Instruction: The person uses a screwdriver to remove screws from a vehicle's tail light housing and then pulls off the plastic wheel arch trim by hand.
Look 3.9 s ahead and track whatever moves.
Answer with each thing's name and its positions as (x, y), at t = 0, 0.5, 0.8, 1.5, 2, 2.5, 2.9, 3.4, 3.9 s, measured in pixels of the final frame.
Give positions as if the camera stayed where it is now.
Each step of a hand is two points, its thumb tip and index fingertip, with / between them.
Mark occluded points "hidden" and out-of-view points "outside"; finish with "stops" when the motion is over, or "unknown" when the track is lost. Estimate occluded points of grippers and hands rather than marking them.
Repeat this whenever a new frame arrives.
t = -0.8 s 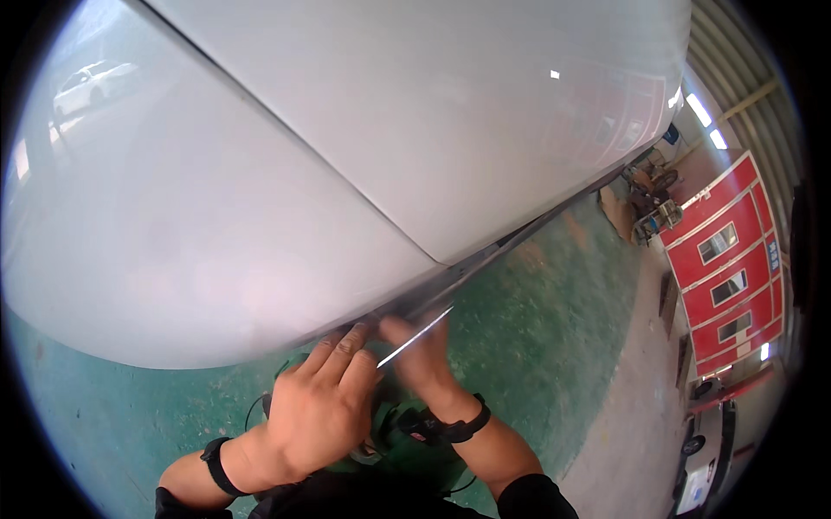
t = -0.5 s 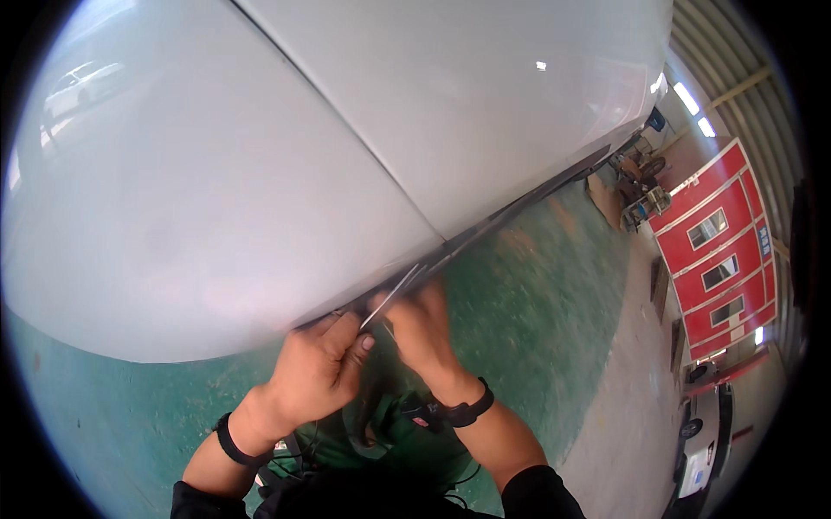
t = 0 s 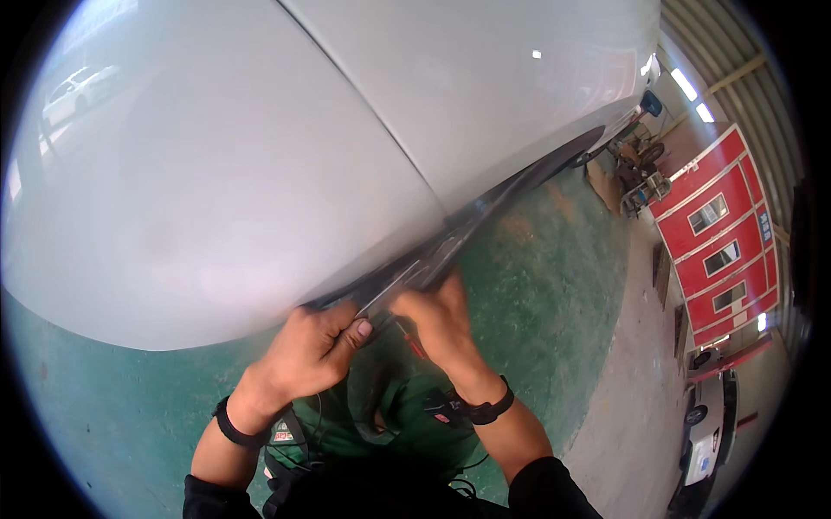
flat metal pry tool: (382, 295) (379, 301) (389, 304) (384, 309) (380, 315) (383, 318) (373, 314) (314, 296) (360, 348)
black plastic wheel arch trim: (473, 222) (477, 220) (498, 211) (498, 201) (489, 205) (480, 209) (492, 197) (437, 191) (353, 162)
left hand: (365, 324)/(347, 335) (364, 328)/(346, 340) (369, 332)/(349, 343) (363, 338)/(348, 343) (358, 343)/(342, 343) (359, 345)/(351, 336) (351, 339)/(358, 315) (338, 311)/(327, 315) (342, 326)/(336, 334)
right hand: (396, 290)/(414, 263) (397, 290)/(409, 255) (448, 232)/(457, 213) (462, 214)/(467, 203) (459, 226)/(463, 204) (464, 219)/(471, 204) (457, 211)/(454, 217) (380, 280)/(364, 258) (374, 344)/(351, 264)

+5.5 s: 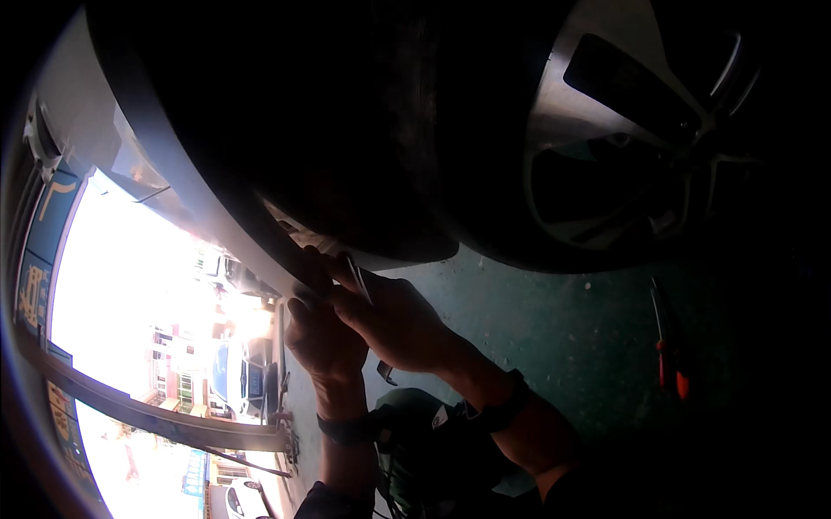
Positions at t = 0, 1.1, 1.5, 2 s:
flat metal pry tool: (362, 285) (446, 273) (560, 331) hidden
black plastic wheel arch trim: (175, 149) (312, 215) (314, 233) (314, 243)
left hand: (289, 310)/(313, 259) (292, 266)/(311, 235) (313, 275)/(329, 232) (367, 317)/(341, 258)
right hand: (340, 296)/(326, 254) (428, 289)/(420, 293) (565, 343)/(569, 340) (680, 369)/(698, 367)

